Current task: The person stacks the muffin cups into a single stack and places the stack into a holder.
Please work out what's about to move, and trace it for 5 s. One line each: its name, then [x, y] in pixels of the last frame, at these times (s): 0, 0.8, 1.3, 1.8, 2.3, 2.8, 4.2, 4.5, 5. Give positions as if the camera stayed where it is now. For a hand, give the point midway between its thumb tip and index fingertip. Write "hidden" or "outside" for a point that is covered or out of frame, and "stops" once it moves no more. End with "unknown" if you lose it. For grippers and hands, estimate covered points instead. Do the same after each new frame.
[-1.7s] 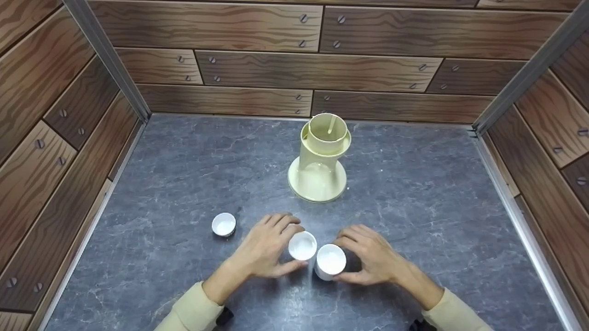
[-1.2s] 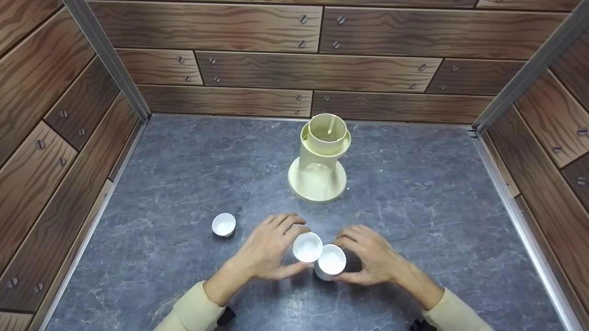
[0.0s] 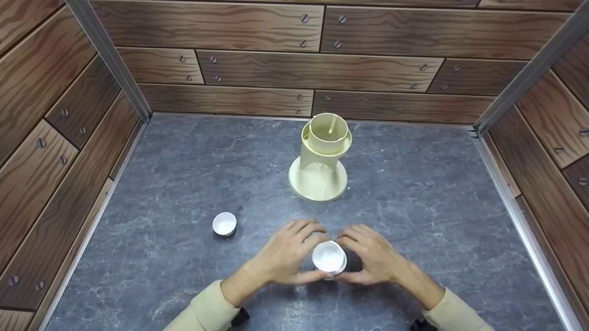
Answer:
left hand: [339, 259] [342, 259] [343, 261] [343, 261] [340, 261] [340, 260] [296, 243] [282, 239] [261, 235]

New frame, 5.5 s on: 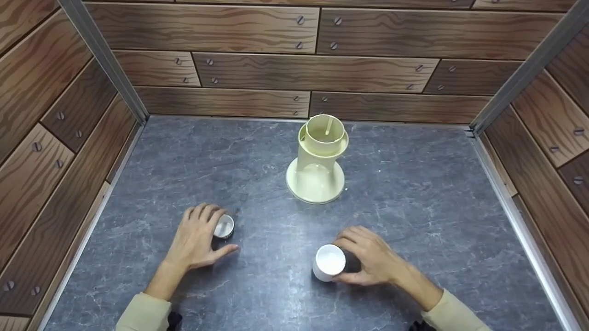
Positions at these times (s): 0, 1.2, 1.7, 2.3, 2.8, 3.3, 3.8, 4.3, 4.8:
white muffin cup: [223, 226] [221, 226] [223, 226] [227, 226] [240, 228] [257, 231] [273, 234] [287, 242] [299, 246]
left hand: [243, 231] [234, 229] [233, 229] [238, 229] [250, 230] [267, 233] [282, 238] [295, 244] [307, 248]

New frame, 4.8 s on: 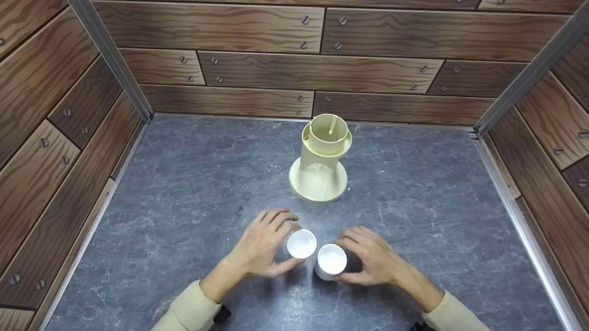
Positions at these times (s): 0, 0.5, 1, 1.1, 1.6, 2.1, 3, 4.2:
white muffin cup: [302, 244] [312, 249] [322, 252] [324, 254] [328, 256] [329, 257] [333, 258] hidden
left hand: [310, 247] [321, 252] [331, 254] [332, 255] [336, 258] stops

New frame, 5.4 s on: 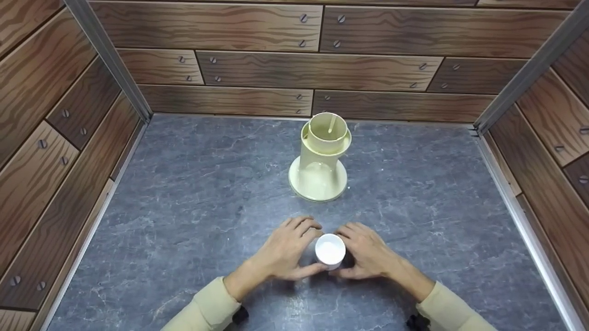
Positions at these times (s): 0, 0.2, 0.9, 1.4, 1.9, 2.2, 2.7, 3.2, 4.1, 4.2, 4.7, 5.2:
stack of white muffin cups: [329, 251] [330, 246] [331, 228] [331, 216] [331, 202] [332, 192] [331, 178] [332, 166] [333, 140] [334, 138] [334, 123] [336, 111]
left hand: [333, 253] [332, 249] [331, 233] [330, 221] [329, 208] [329, 199] [329, 185] [330, 173] [328, 151] [329, 148] [330, 136] [331, 127]
right hand: [337, 259] [337, 254] [337, 237] [337, 224] [336, 212] [336, 202] [336, 189] [336, 177] [337, 153] [338, 151] [339, 138] [340, 128]

